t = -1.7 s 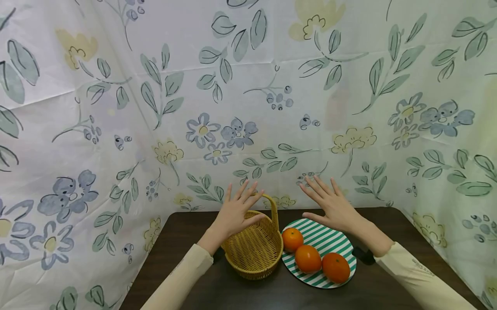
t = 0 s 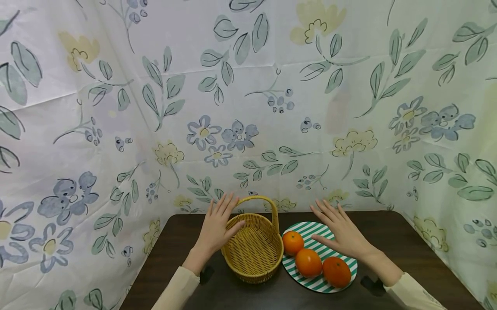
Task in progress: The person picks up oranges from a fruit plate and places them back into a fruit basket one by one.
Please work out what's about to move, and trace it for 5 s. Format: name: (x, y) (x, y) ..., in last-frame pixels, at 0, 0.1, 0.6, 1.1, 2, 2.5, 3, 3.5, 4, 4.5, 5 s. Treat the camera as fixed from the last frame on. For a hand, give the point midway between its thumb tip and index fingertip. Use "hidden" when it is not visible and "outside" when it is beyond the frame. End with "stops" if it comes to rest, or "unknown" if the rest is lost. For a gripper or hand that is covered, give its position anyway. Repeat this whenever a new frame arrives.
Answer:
left hand: (241, 211) (240, 211) (234, 214) (228, 218) (222, 230) (222, 236) (223, 241) (222, 245) (224, 249) stops

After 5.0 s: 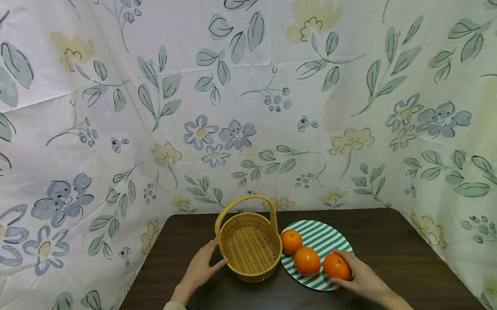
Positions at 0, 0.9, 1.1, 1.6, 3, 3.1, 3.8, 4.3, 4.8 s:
orange: (337, 268) (333, 253) (331, 250) (323, 245) (301, 243) (299, 243) (289, 243) (284, 239) (278, 238)
right hand: (332, 266) (329, 254) (327, 250) (319, 245) (296, 242) (295, 242) (284, 242) (278, 238) (272, 237)

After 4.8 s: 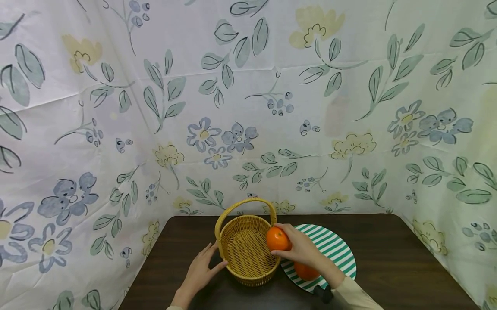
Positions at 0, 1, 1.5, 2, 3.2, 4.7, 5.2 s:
orange: (279, 240) (270, 239) (268, 237) (264, 238) (261, 239) (258, 238) (257, 238)
right hand: (273, 239) (264, 239) (260, 237) (257, 237) (256, 239) stops

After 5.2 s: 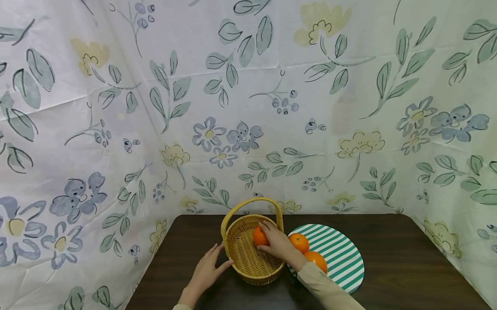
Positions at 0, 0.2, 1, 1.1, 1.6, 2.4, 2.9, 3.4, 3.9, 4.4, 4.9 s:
right hand: (258, 236) (258, 236) (261, 238) (261, 238) (265, 240) (272, 242) (280, 242) (287, 244) (292, 247) (297, 252) (301, 257)

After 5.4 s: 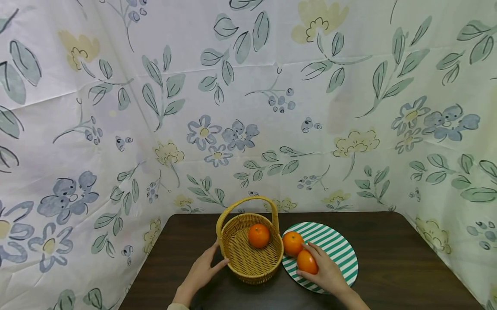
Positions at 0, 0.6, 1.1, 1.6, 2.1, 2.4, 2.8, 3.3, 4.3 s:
orange: (309, 263) (310, 262) (305, 258) (301, 253) (295, 249) (292, 248) (286, 246) (280, 244) (268, 244)
right hand: (300, 260) (300, 261) (296, 256) (293, 251) (286, 247) (282, 246) (277, 245) (271, 241) (259, 242)

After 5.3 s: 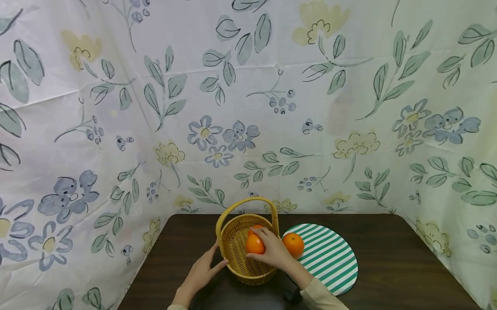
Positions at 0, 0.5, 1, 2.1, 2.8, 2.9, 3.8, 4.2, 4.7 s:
orange: (257, 245) (253, 245) (249, 246) (242, 250) stops
right hand: (247, 243) (244, 243) (239, 245) (233, 251) (230, 253) (230, 252) (236, 249) (241, 248) (250, 247)

